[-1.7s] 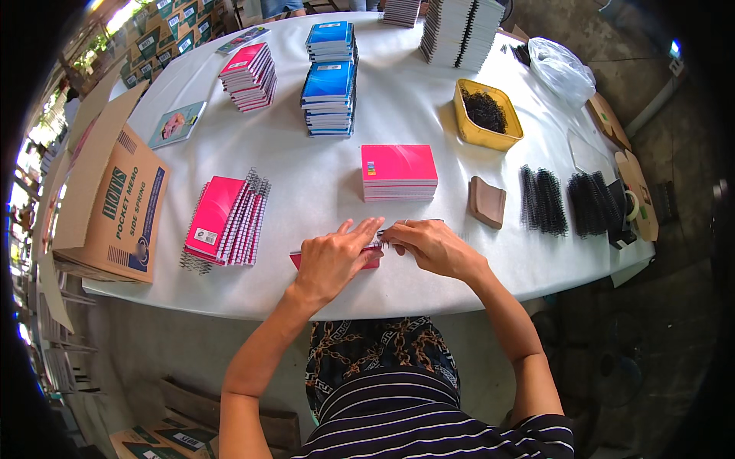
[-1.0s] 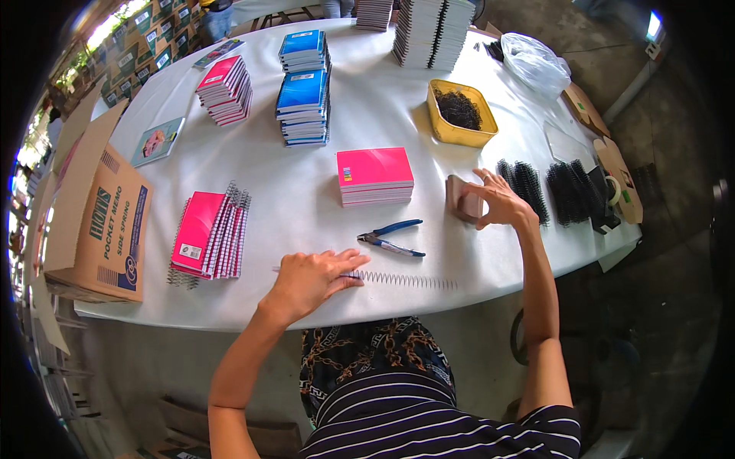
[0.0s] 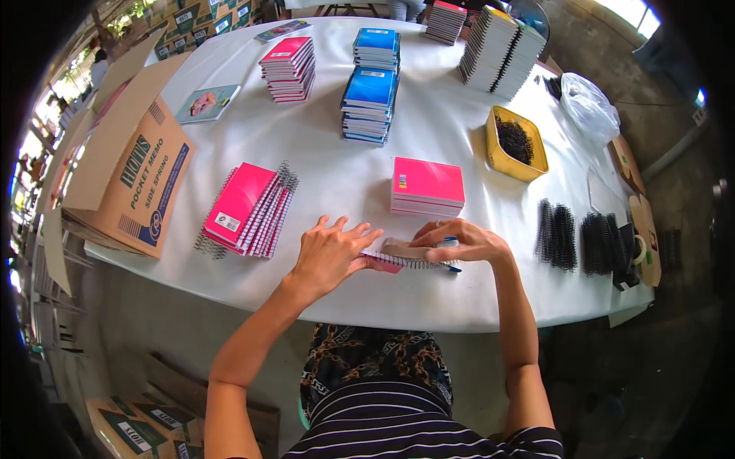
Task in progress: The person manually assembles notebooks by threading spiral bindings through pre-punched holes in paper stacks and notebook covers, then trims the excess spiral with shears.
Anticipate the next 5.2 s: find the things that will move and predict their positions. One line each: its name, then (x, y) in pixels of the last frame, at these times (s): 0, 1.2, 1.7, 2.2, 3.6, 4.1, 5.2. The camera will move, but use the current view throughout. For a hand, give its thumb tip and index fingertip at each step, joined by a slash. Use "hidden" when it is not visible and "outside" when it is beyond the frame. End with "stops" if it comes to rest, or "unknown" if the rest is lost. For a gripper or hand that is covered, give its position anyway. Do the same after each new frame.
pink notebook: (361, 258) (368, 254) (372, 254) (347, 228) (262, 207) (247, 198) (236, 206)
pink notebook: (428, 180) (428, 180) (428, 180) (428, 180) (428, 180) (428, 180) (399, 221)
brown wooden block: (411, 249) (387, 240) (375, 234) (505, 230) stops
black spiral coil: (407, 262) (395, 256) (384, 253) (355, 224) (274, 207) (222, 199) (214, 203)
left hand: (368, 266)/(378, 229) (364, 256)/(330, 195) (363, 255)/(328, 193) (351, 246)/(340, 210) (216, 231)/(237, 172) (222, 195)/(239, 186) (358, 228)/(318, 175)
right hand: (428, 260)/(417, 249) (419, 250)/(398, 240) (391, 247)/(382, 235) (461, 252)/(471, 225) (318, 234)/(327, 171) (295, 202)/(263, 176) (427, 219)/(435, 216)

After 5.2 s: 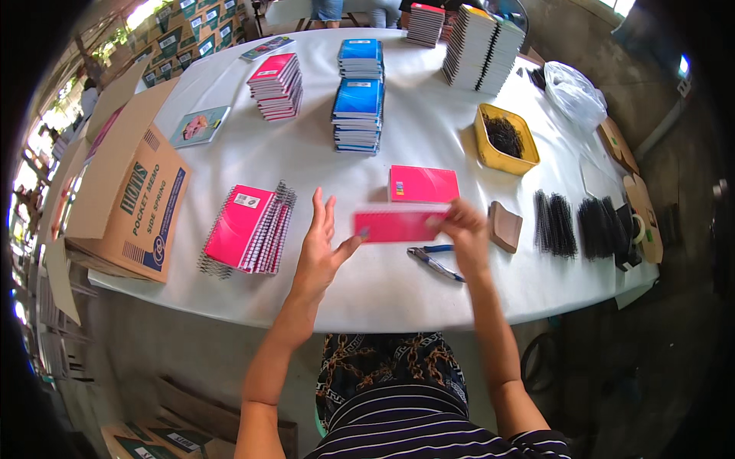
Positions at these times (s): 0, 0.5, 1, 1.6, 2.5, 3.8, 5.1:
pink notebook: (400, 226) (379, 259) (366, 258) (366, 255) (366, 257) (364, 267) (370, 263)
brown wooden block: (504, 226) (504, 226) (504, 226) (504, 226) (504, 226) (418, 247) (392, 242)
black spiral coil: hidden hidden (537, 218) (446, 248) (451, 249) (423, 271) (391, 261)
left hand: (361, 237)/(317, 188) (403, 264)/(397, 215) (401, 262)/(398, 221) (395, 259)/(408, 220) (401, 262)/(412, 225) (369, 274)/(372, 237) (367, 263)/(335, 207)
right hand: (427, 221)/(435, 218) (394, 264)/(395, 247) (538, 195)/(542, 197) (424, 255)/(417, 243) (414, 257)/(416, 245) (432, 250)/(409, 247) (418, 239)/(390, 239)

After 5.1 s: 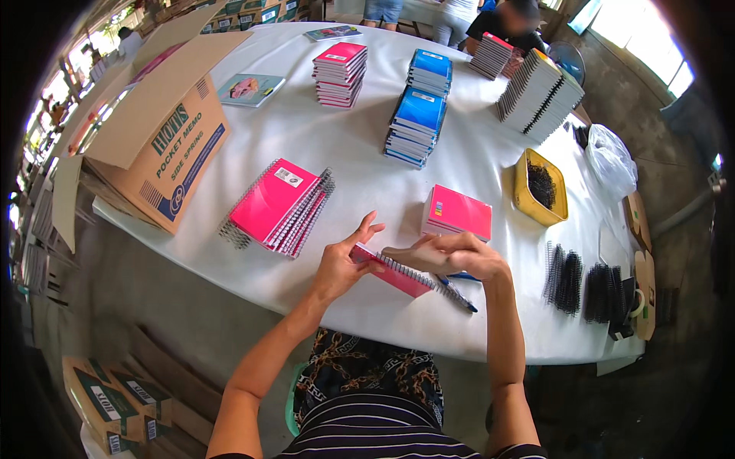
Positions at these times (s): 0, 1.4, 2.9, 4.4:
pink notebook: (392, 272) (386, 237) (273, 193) (273, 196)
pink notebook: (459, 212) (459, 212) (456, 210) (382, 265)
brown wooden block: (421, 258) (519, 267) stops
blue-handled cutting pliers: (455, 285) (422, 291) (455, 286) (455, 286)
black spiral coil: (413, 275) (399, 238) (302, 194) (296, 199)
left hand: (388, 271)/(371, 209) (386, 266)/(388, 226) (319, 251)/(321, 194) (418, 282)/(434, 243)
right hand: (449, 262)/(419, 254) (408, 305)/(411, 279) (484, 214)/(487, 217) (554, 246)/(551, 244)

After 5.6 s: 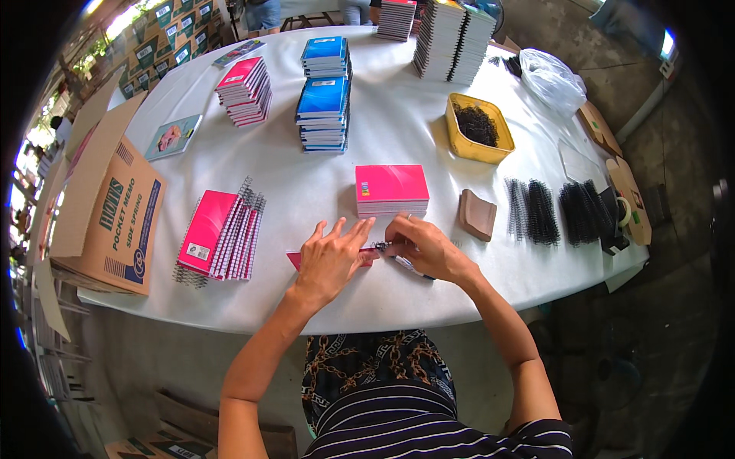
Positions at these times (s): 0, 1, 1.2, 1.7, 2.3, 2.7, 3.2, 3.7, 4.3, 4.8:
pink notebook: (333, 257) (331, 273) (333, 273) (339, 266) (335, 258) (339, 258) (338, 261) (336, 230) (338, 230) (205, 207)
brown wooden block: (477, 215) (452, 214) (393, 252) (378, 246) (357, 240) (353, 233) (377, 223) (469, 217) stops
blue-handled cutting pliers: (408, 262) (408, 262) (408, 262) (408, 262) (408, 262) (408, 262) (408, 262) (403, 250) (365, 270) (404, 249)
black spiral coil: (416, 243) (397, 289) (399, 267) (388, 263) (361, 257) (357, 256) (347, 261) (342, 229) (342, 229) (217, 206)
left hand: (367, 258)/(369, 217) (367, 288)/(375, 249) (362, 281)/(358, 236) (346, 272)/(349, 231) (338, 260)/(311, 197) (336, 261)/(302, 202) (328, 262)/(313, 214) (341, 250)/(330, 220) (347, 252)/(333, 217) (236, 243)/(220, 199)
right hand: (388, 250)/(390, 239) (456, 226)/(443, 210) (397, 254)/(375, 249) (388, 246)/(368, 240) (375, 234)/(350, 232) (361, 227)/(339, 229) (391, 235)/(371, 219) (407, 269)/(399, 242) (368, 287)/(354, 265) (411, 253)/(400, 241)

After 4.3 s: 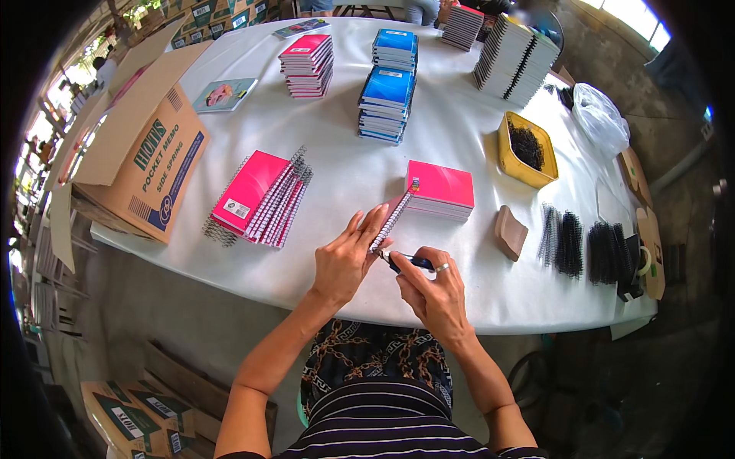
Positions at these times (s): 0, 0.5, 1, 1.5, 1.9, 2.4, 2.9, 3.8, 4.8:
pink notebook: (387, 217) (263, 163) (254, 168) (246, 191) stops
pink notebook: (440, 184) (440, 184) (440, 184) (440, 184) (450, 187) (411, 226) (374, 254) (370, 249) (370, 248)
blue-handled cutting pliers: (408, 262) (444, 250) stops
black spiral coil: (394, 217) (278, 165) (263, 168) (223, 190) (225, 183) stops
left hand: (388, 241)/(383, 204) (280, 209)/(274, 160) (205, 191)/(233, 139) (237, 193)/(235, 162) (242, 174)/(238, 138) (367, 226)/(334, 173) (408, 265)/(417, 222) (403, 257)/(419, 221) (408, 262)/(424, 227)
right hand: (403, 279)/(396, 255) (447, 256)/(440, 241) (351, 151)/(335, 163) (282, 188)/(293, 176) (470, 180)/(483, 181) (431, 225)/(440, 218) (413, 267)/(416, 241) (444, 248)/(443, 234) (427, 255)/(436, 244)

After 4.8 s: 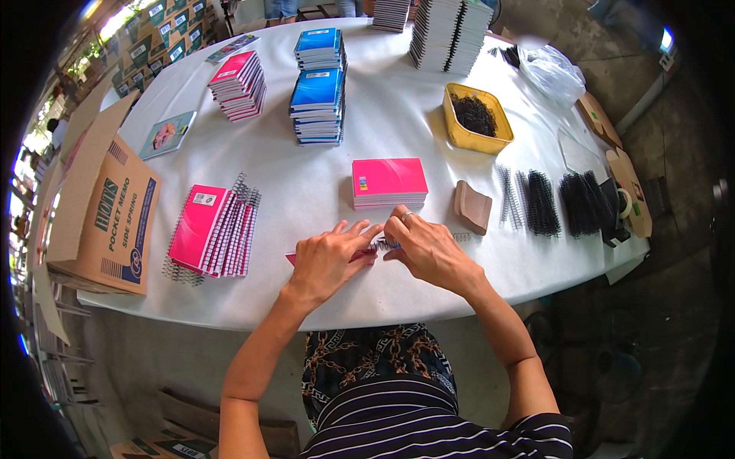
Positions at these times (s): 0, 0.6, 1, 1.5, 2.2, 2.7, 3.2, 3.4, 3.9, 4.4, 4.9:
pink notebook: (331, 256) (331, 264) (328, 265) (332, 258) (333, 253) (335, 255) (337, 254) (339, 254) (330, 249) (330, 237) (293, 226)
brown wooden block: (472, 207) (471, 206) (394, 240) (375, 241) (356, 229) (358, 227) (331, 235) (335, 234) (401, 217) (464, 201) (464, 201)
blue-handled cutting pliers: (407, 246) (407, 246) (407, 246) (407, 246) (407, 246) (407, 246) (407, 246) (407, 246) (407, 246) (359, 270) (346, 273)
black spiral coil: (423, 239) (404, 272) (393, 256) (385, 252) (374, 246) (370, 251) (352, 250) (352, 248) (343, 235) (341, 230) (319, 220)
left hand: (371, 261)/(378, 223) (370, 279)/(376, 252) (342, 270)/(350, 227) (343, 261)/(353, 224) (335, 257)/(320, 197) (340, 253)/(292, 196) (335, 253)/(284, 200) (333, 255)/(294, 203) (316, 254)/(325, 222) (335, 256)/(323, 217) (304, 248)/(297, 208)
right hand: (387, 250)/(394, 237) (473, 237)/(472, 211) (408, 243)/(391, 237) (417, 238)/(393, 234) (375, 232)/(367, 226) (376, 225)/(367, 219) (353, 236)/(343, 229) (360, 232)/(352, 224) (447, 237)/(446, 205) (363, 285)/(357, 257) (355, 267)/(346, 266)

